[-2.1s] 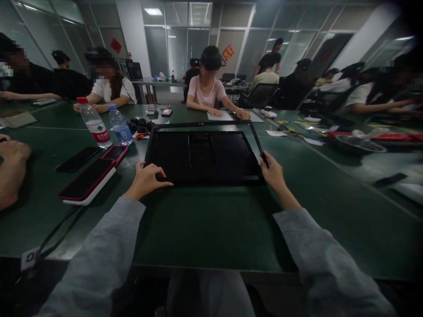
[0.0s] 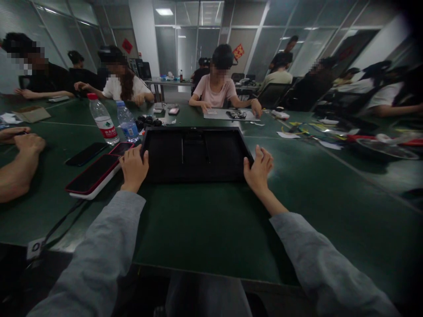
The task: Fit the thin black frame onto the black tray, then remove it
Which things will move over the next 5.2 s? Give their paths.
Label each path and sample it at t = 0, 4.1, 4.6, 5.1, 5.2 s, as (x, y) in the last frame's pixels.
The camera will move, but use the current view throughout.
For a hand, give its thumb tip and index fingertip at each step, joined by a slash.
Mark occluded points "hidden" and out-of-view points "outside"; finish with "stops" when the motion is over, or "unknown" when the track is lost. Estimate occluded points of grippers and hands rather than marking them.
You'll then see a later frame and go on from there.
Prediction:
thin black rectangular frame: (194, 154) (288, 122) (227, 133) (201, 147) (200, 154)
black plastic tray: (194, 155) (340, 163) stops
left hand: (148, 154)/(144, 148) (142, 157)/(142, 154) (151, 150)/(142, 145) (147, 155)/(147, 157) (146, 159)/(147, 159)
right hand: (245, 159)/(256, 145) (299, 155)/(328, 141) (286, 157)/(304, 142) (255, 165)/(259, 158) (253, 166)/(255, 161)

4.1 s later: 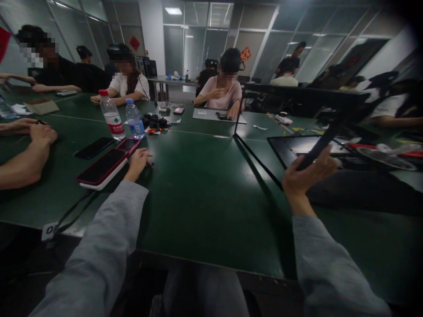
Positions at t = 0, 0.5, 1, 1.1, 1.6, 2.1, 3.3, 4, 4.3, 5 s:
thin black rectangular frame: (291, 128) (231, 134) (205, 147) (203, 153) (204, 155) (203, 158) stops
left hand: (148, 153)/(148, 150) (157, 147)/(149, 142) (153, 151)/(153, 153) (152, 155)/(152, 156) (154, 160)/(151, 159) stops
right hand: (299, 160)/(328, 147) (287, 161)/(305, 148) (256, 167)/(260, 161) (254, 168)/(256, 164) (254, 165)/(255, 159) (255, 168)/(253, 162) stops

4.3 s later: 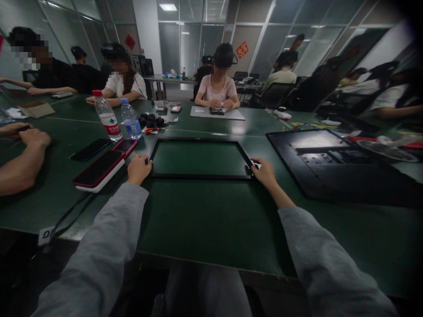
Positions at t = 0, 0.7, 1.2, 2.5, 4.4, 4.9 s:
thin black rectangular frame: (200, 158) (200, 157) (199, 158) (200, 158) (203, 148) (207, 128)
black plastic tray: (334, 163) (334, 163) (334, 163) (334, 163) (334, 163) (307, 155)
left hand: (151, 161)/(148, 159) (151, 161)/(149, 160) (151, 161)/(149, 159) (151, 161)/(149, 160) (168, 166)/(162, 165) (165, 158)/(159, 157)

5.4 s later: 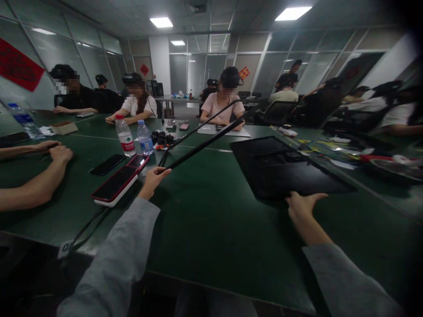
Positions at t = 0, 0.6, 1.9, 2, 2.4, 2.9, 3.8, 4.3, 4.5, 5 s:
thin black rectangular frame: (204, 135) (221, 140) (216, 167) (216, 167) (210, 170) stops
black plastic tray: (283, 166) (218, 167) (218, 167) (216, 167) (210, 170) stops
left hand: (173, 170)/(166, 170) (173, 173)/(166, 171) (180, 179)/(175, 172) (175, 172)/(167, 164) (161, 170)/(156, 168) stops
right hand: (284, 192)/(324, 190) (272, 173)/(272, 168) (265, 184)/(266, 174) (266, 184)/(267, 175) (262, 181)/(262, 172) stops

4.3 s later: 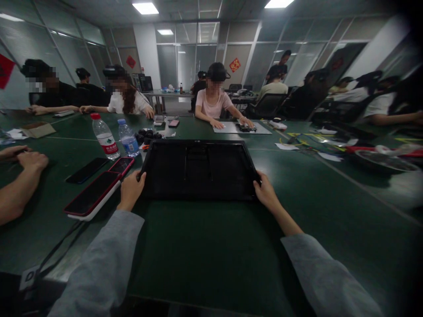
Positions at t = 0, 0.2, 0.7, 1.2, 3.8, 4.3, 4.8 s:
thin black rectangular frame: (198, 169) (199, 169) (198, 170) (201, 176) hidden hidden (237, 148)
black plastic tray: (198, 170) (199, 170) (198, 171) (201, 178) hidden (338, 181) (338, 181)
left hand: (145, 174)/(142, 172) (145, 173)/(143, 172) (147, 173)/(145, 172) (147, 174)/(145, 173) (144, 171)/(146, 175) (145, 172)/(146, 175) (148, 168)/(140, 162)

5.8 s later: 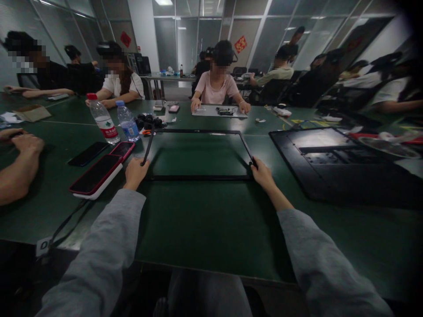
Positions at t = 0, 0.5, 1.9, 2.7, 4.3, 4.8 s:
thin black rectangular frame: (198, 154) (197, 159) (198, 160) (199, 159) (208, 134) (205, 129)
black plastic tray: (337, 163) (337, 163) (337, 163) (337, 163) hidden (267, 150)
left hand: (149, 161)/(148, 162) (151, 163)/(148, 162) (150, 163)/(147, 161) (168, 178)/(166, 169) (164, 165)/(157, 163) (162, 164)/(155, 162)

